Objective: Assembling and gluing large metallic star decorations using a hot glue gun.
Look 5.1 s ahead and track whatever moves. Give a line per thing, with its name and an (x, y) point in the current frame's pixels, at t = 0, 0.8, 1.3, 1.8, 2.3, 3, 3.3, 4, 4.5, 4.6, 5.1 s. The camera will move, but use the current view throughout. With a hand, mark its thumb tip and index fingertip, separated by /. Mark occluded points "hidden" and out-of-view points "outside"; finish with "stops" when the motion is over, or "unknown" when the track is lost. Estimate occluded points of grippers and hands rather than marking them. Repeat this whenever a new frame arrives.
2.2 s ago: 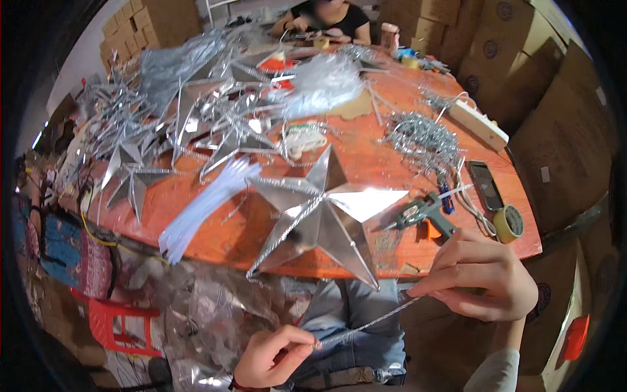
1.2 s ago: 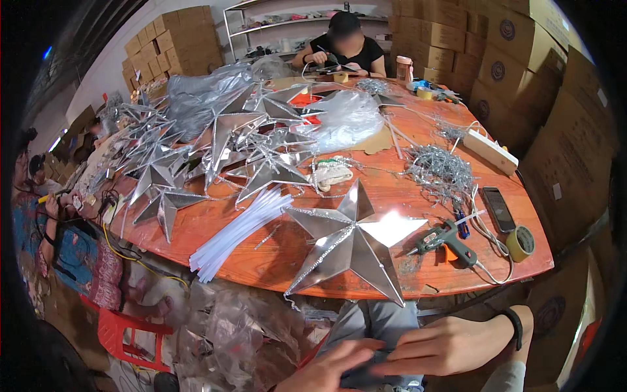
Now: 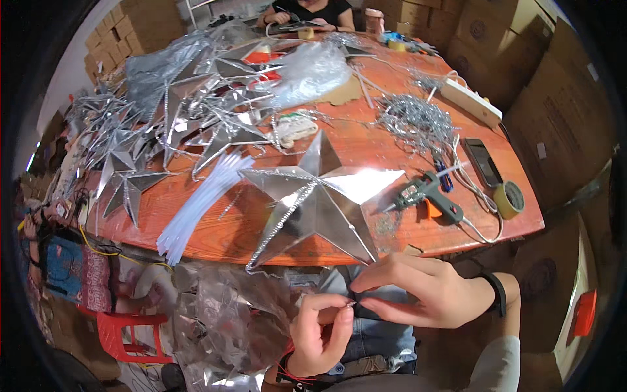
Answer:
silver beaded trim strip: (351, 304) (371, 263) (337, 225) (336, 223) (334, 221) (340, 222) (345, 224) (350, 221) (357, 222) stops
left hand: (347, 307)/(338, 299) (353, 322)/(351, 323) (405, 341)/(408, 330) (412, 333)/(418, 319) (415, 327)/(418, 319) (423, 334)/(429, 322) (414, 336)/(420, 320) (401, 332)/(406, 324) (396, 327)/(401, 319) (399, 328)/(404, 320) (409, 326)/(412, 317)
right hand: (372, 306)/(367, 286) (414, 244)/(408, 227) (342, 193)/(337, 180) (341, 190)/(337, 180) (346, 196)/(340, 185) (350, 200)/(336, 186) (349, 199)/(336, 185) (344, 202)/(335, 186) (341, 198)/(329, 185) (340, 199)/(328, 186) (340, 203)/(341, 190)

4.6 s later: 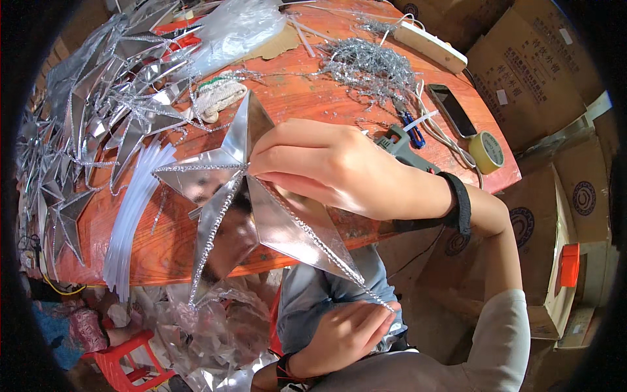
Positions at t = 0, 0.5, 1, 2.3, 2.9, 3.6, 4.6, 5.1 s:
large silver metallic star: (245, 168) (245, 168) (245, 167) (253, 155) stops
dark green hot glue gun: (396, 144) (396, 144) (396, 144) (396, 144) (396, 144) (418, 143) (370, 140) (365, 165)
silver beaded trim strip: (315, 236) (321, 238) (311, 232) (231, 224) stops
left hand: (387, 317)/(391, 308) (399, 315)/(400, 305) (373, 313)/(376, 304) (241, 307)/(245, 302) (149, 242)/(159, 236) (161, 238)/(166, 232) (151, 241)/(159, 235) (145, 254)/(154, 246)
right hand: (283, 184)/(262, 170) (284, 191)/(282, 174) (283, 188)/(261, 171) (421, 228)/(435, 213) (446, 164)/(449, 162) (437, 184)/(446, 160) (406, 206)/(406, 153) (386, 223)/(383, 178)

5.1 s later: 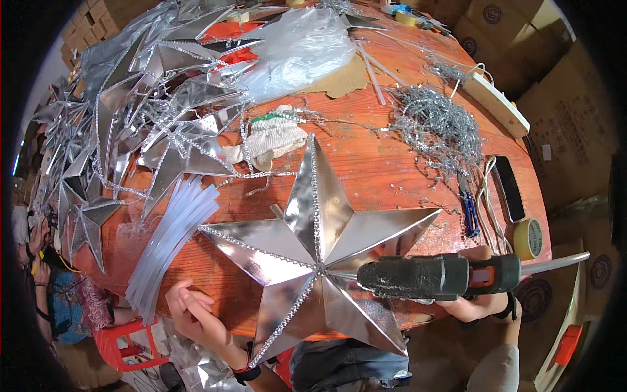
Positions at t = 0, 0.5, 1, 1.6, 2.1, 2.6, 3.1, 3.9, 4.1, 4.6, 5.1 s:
dark green hot glue gun: (433, 277) (444, 284) (459, 317) (478, 335) (481, 353) (475, 355) (457, 244) stops
silver beaded trim strip: hidden hidden hidden hidden hidden hidden hidden (514, 88) (539, 77) (521, 125) hidden
left hand: (180, 289)/(190, 279) (182, 287)/(192, 277) (179, 281)/(188, 273) (176, 276)/(186, 267) (175, 271)/(185, 261) (174, 270)/(183, 262) (173, 275)/(183, 265) (183, 278)/(190, 267) (187, 277)/(195, 267) (187, 271)/(196, 264) (169, 281)/(168, 266)
right hand: (429, 315)/(440, 272) (437, 317)/(452, 270) (452, 333)/(464, 298) (473, 339)/(485, 320) (476, 342)/(486, 330) (476, 349)/(488, 328) (488, 234)/(496, 232) (543, 74)/(538, 66) (557, 69)/(552, 61) (540, 116)/(534, 115) (557, 280)/(563, 284)

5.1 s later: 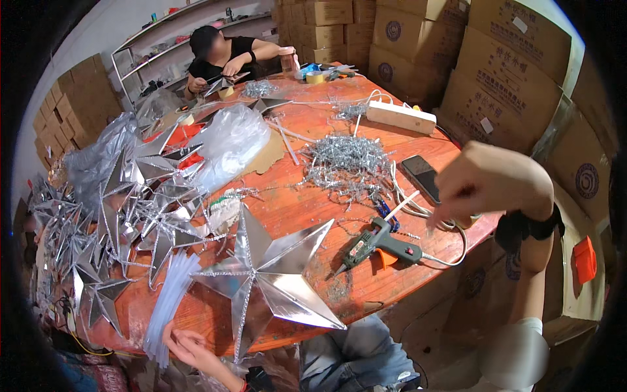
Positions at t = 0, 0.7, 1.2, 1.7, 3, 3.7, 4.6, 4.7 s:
silver beaded trim strip: hidden hidden hidden (330, 361) (320, 346) (333, 365) hidden hidden
left hand: (175, 333)/(173, 323) outside/(356, 370) (359, 385)/(357, 375) (320, 384)/(323, 384) (314, 374)/(324, 384) (303, 378)/(305, 377) (332, 370)/(315, 358) (327, 370)/(314, 358)
right hand: (439, 222)/(462, 221) (396, 374)/(392, 366) (402, 360)/(387, 361) (356, 339)/(343, 334) (338, 306)/(328, 302) (404, 352)/(367, 359) (368, 372)/(330, 373) (365, 371)/(329, 372)

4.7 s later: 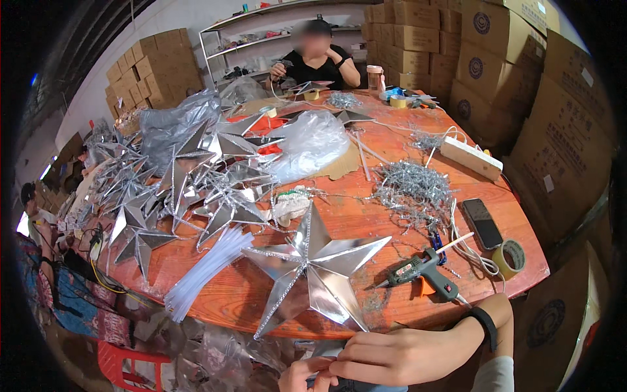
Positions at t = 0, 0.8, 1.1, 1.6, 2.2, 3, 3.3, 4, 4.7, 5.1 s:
silver beaded trim strip: hidden hidden hidden (331, 316) (321, 305) (317, 303) (318, 301) (331, 301) stops
left hand: (333, 370)/(326, 355) (336, 369)/(323, 363) (340, 371)/(332, 366) (341, 386)/(339, 384) (406, 379)/(405, 370) (403, 378)/(406, 366) (408, 378)/(411, 368) (409, 376)/(407, 369) (400, 375)/(402, 366) (396, 369)/(399, 365)
right hand: (368, 378)/(337, 367) (355, 387)/(349, 370) (355, 374)/(341, 360) (363, 258)/(359, 245) (331, 266)/(323, 255) (333, 270)/(323, 257) (337, 274)/(324, 260) (342, 275)/(323, 260) (335, 275)/(331, 265) (333, 279)/(330, 269)

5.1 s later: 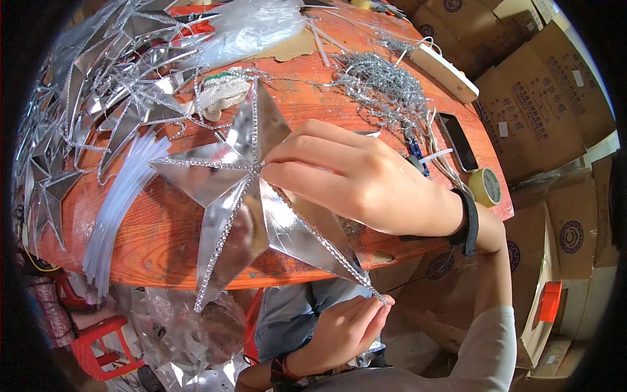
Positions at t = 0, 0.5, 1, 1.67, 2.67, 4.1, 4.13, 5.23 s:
large silver metallic star: (255, 169) (240, 169) (251, 184) stops
dark green hot glue gun: (386, 180) (386, 180) (386, 180) (399, 170) (449, 139) (417, 148) (417, 148) (396, 116)
silver beaded trim strip: (317, 236) (288, 229) (217, 288) stops
left hand: (383, 309)/(386, 304) (375, 285)/(370, 279) (269, 312)/(264, 301) (147, 270)/(148, 259) (158, 221)/(158, 215) (159, 223)/(160, 214) (160, 223)/(160, 215) (158, 214)/(155, 214)
right hand: (305, 193)/(302, 178) (298, 186)/(286, 167) (385, 209)/(368, 163) (443, 175)/(441, 172) (459, 173)/(462, 163) (416, 189)/(409, 194) (415, 189)/(409, 193) (407, 142)/(414, 131)

